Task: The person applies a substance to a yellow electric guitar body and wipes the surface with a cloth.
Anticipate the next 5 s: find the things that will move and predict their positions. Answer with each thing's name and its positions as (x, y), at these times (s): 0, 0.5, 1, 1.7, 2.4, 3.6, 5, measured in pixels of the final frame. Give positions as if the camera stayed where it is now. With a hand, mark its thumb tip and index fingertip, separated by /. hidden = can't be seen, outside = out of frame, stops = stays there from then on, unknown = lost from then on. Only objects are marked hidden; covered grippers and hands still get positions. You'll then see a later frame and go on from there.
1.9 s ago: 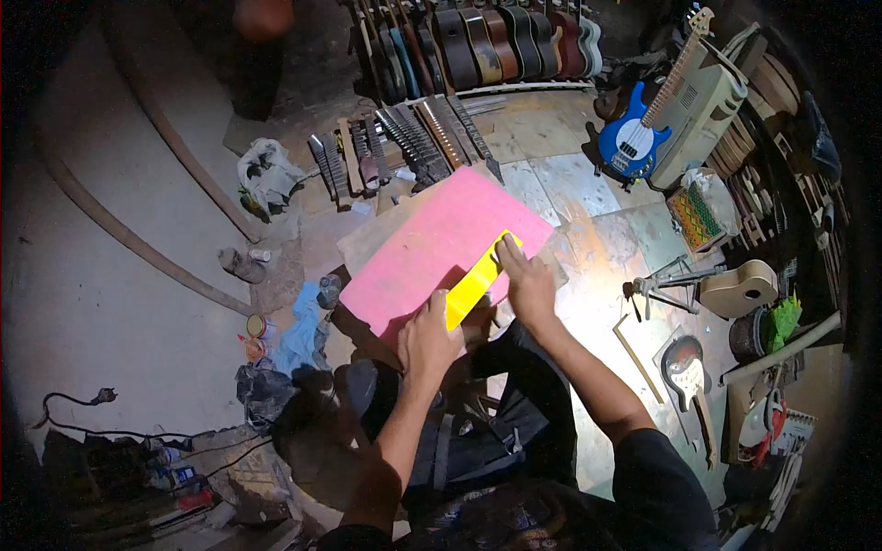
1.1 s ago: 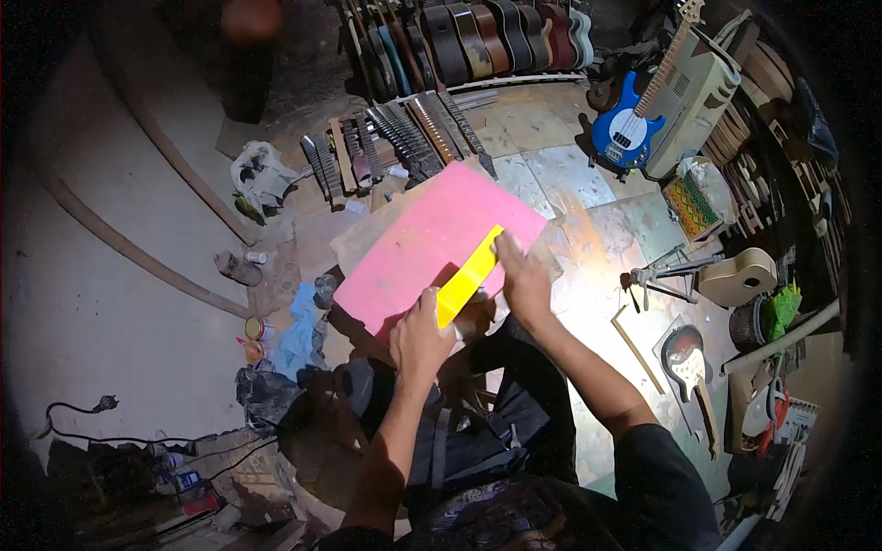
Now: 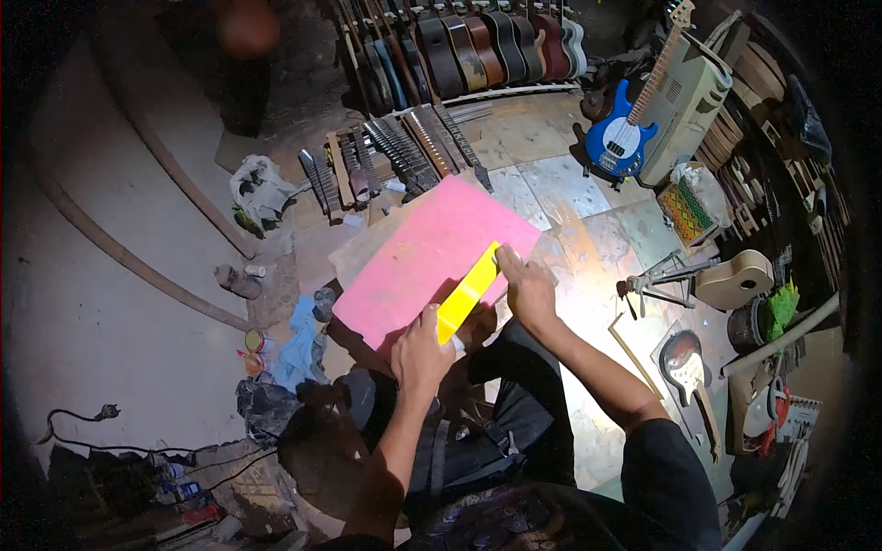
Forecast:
small white cloth: (499, 255) (496, 247) (499, 242) (494, 250) (491, 253) (507, 255) (464, 272)
left hand: (447, 330)/(435, 310) (444, 336)/(435, 311) (447, 334)/(438, 307) (448, 332)/(439, 305) (442, 332)/(433, 307) (442, 329)/(437, 305) (420, 313)/(414, 286)
right hand: (517, 271)/(504, 246) (507, 268)/(498, 242) (506, 272)/(496, 241) (498, 281)/(484, 253) (504, 272)/(492, 245) (513, 279)/(506, 247) (488, 295)/(471, 262)

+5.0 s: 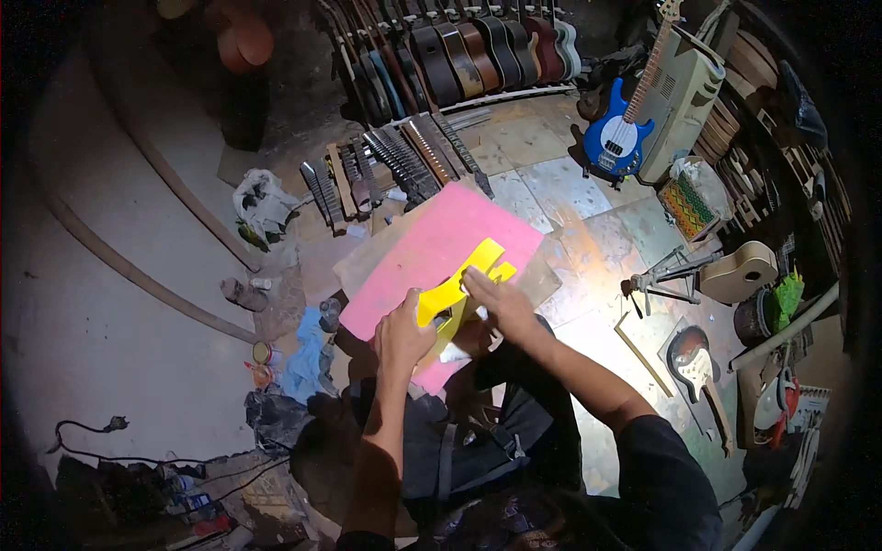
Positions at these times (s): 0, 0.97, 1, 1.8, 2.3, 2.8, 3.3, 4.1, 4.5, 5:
yellow electric guitar body: (452, 299) (452, 295) (451, 296) (462, 308) (467, 312) (467, 308) (468, 310) (467, 308) (464, 301) (438, 335)
small white cloth: (467, 277) (492, 258) (480, 270) (474, 280) (470, 289) (462, 300) (466, 305) (457, 308) hidden hidden
left hand: (425, 319)/(418, 292) (418, 316)/(411, 289) (419, 316)/(412, 290) (446, 329)/(438, 307) (454, 333)/(443, 313) (454, 332)/(440, 312) (451, 332)/(441, 315) (444, 334)/(435, 315) (424, 334)/(417, 308) (428, 358)/(377, 333)
right hand: (493, 299)/(473, 267) (481, 301)/(472, 271) (482, 304)/(472, 273) (493, 315)/(472, 289) (487, 320)/(467, 289) (484, 334)/(464, 299) (488, 335)/(468, 302) (484, 335)/(458, 306) (513, 252)/(503, 247) (479, 305)/(476, 313)

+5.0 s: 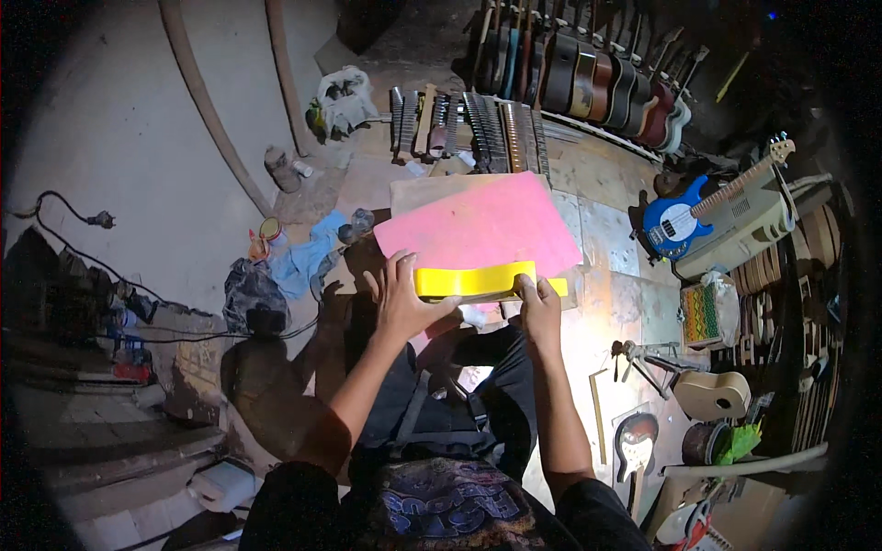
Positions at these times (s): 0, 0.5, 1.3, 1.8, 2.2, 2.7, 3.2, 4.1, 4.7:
yellow electric guitar body: (473, 282) (461, 311) (456, 316) (442, 307) (455, 316) (453, 307) (451, 306) (453, 310) (476, 277)
left hand: (450, 299)/(417, 253) (422, 298)/(401, 282) (438, 317)/(413, 287) (500, 376)/(484, 308) (472, 361)/(451, 302) (458, 347)/(437, 298) (421, 307)/(400, 283) (410, 308)/(397, 297) (480, 309)/(478, 258)
right hand: (523, 275)/(514, 281) (504, 320)/(500, 317) (492, 335)/(492, 330) (496, 328)/(492, 321) (488, 336)/(486, 330) (502, 321)/(497, 319) (497, 318)/(493, 313) (500, 319)/(494, 316) (494, 273)/(490, 263)

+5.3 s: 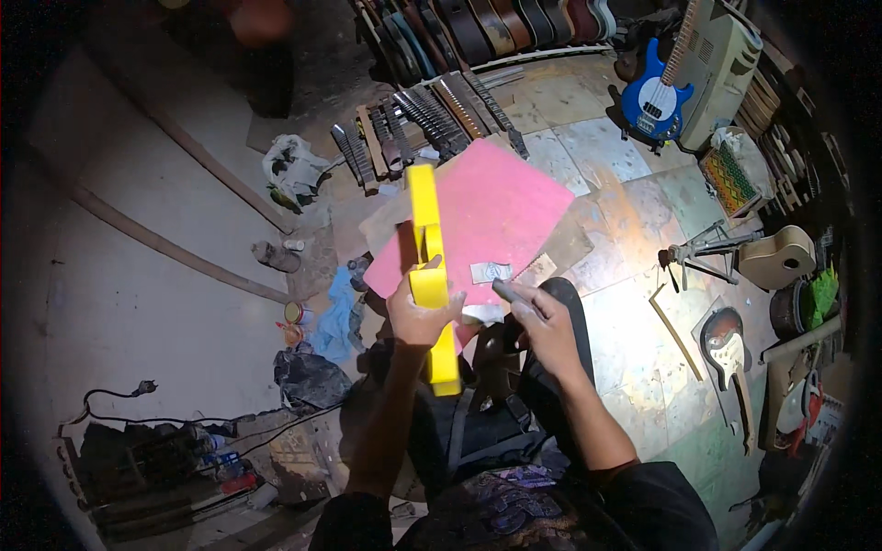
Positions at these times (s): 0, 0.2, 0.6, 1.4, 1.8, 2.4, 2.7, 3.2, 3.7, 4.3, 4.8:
yellow electric guitar body: (430, 280) (424, 279) (435, 290) (447, 289) (435, 289) (420, 292) (413, 292) (419, 300) (421, 300) (423, 307) (427, 310)
small white cloth: (502, 289) (480, 318) (477, 287) (477, 263) (462, 264) (443, 270) (438, 266) (475, 241) (477, 249) (468, 253) (463, 256)
left hand: (462, 297)/(439, 267) (463, 281)/(430, 262) (454, 291)/(424, 276) (467, 295)/(443, 274) (453, 295)/(427, 277) (438, 298)/(413, 283) (427, 299)/(403, 283) (418, 319)/(404, 305) (413, 330)/(392, 311) (423, 334)/(398, 313) (431, 332)/(416, 317)
right hand: (514, 307)/(503, 289) (488, 341)/(483, 316) (491, 323)/(478, 283) (502, 287)/(485, 251) (479, 291)/(464, 256) (458, 303)/(443, 269) (464, 298)/(441, 262) (494, 262)/(474, 237) (499, 271)/(472, 240) (488, 274)/(463, 249) (484, 281)/(460, 251)

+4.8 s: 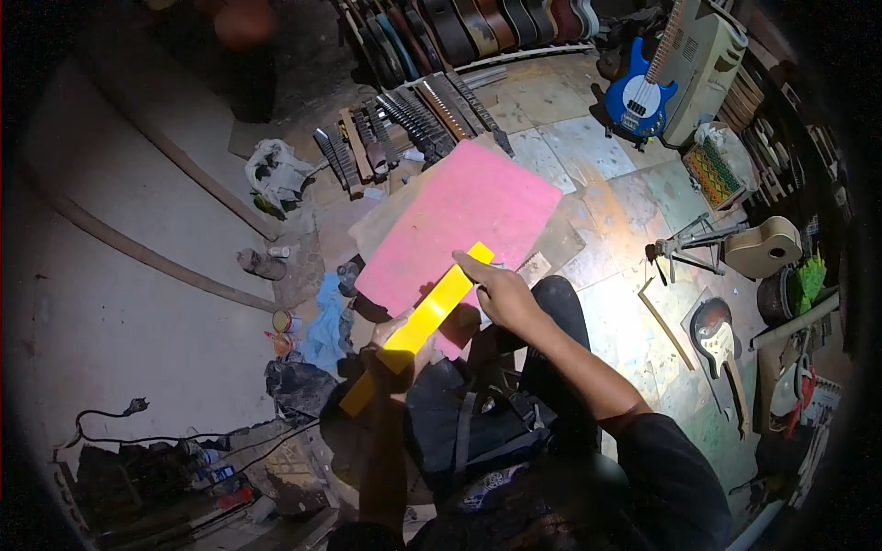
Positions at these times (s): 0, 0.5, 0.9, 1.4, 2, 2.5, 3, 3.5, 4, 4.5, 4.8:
yellow electric guitar body: (426, 315) (430, 319) (423, 315) (417, 313) (417, 305) (407, 311) (407, 310) (422, 312) (428, 302) (430, 300) (419, 309)
small white cloth: (460, 259) (468, 261) (472, 257) (462, 272) (474, 253) (453, 263) (455, 266) (467, 256) (492, 247) (487, 249) (478, 253)
left hand: (431, 337)/(415, 323) (441, 332)/(415, 313) (430, 325)/(404, 311) (414, 330)/(401, 314) (410, 327)/(393, 308) (405, 328)/(383, 314) (418, 319)/(391, 304) (438, 319)/(411, 305) (431, 317)/(408, 300) (439, 312)/(411, 292) (439, 315)/(411, 298)
right hand: (482, 283)/(458, 255) (494, 291)/(468, 259) (489, 281)/(470, 253) (492, 301)/(461, 268) (493, 278)/(472, 248) (483, 285)/(453, 258) (486, 287)/(455, 256) (492, 288)/(468, 255) (511, 268)/(490, 234) (503, 272)/(481, 240) (490, 294)/(464, 255)

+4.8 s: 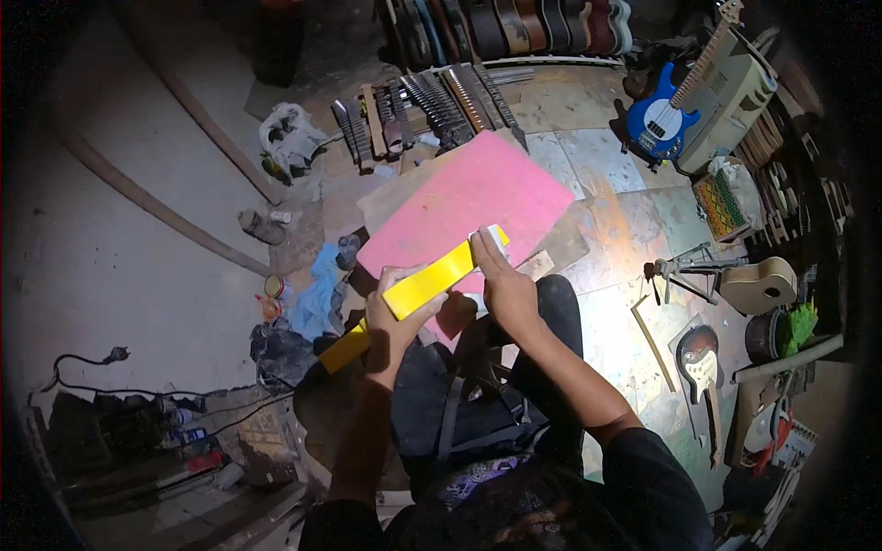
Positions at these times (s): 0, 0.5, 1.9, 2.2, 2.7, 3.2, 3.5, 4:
yellow electric guitar body: (423, 285) (421, 292) (418, 297) (420, 298) (441, 279) (445, 275) (451, 273) (450, 269)
small white cloth: (488, 238) (428, 293) (446, 267) (449, 251) (463, 255) (473, 253) (484, 251) (480, 250)
left hand: (442, 294)/(416, 273) (458, 289)/(430, 267) (463, 273)/(445, 253) (466, 272)/(449, 259) (465, 283)/(440, 258) (468, 280)/(441, 258) stops
right hand: (494, 281)/(474, 238) (464, 331)/(427, 294) (482, 304)/(446, 261) (476, 295)/(448, 250) (490, 289)/(461, 253) (488, 282)/(470, 250) (503, 282)/(485, 241) (498, 286)/(479, 249)

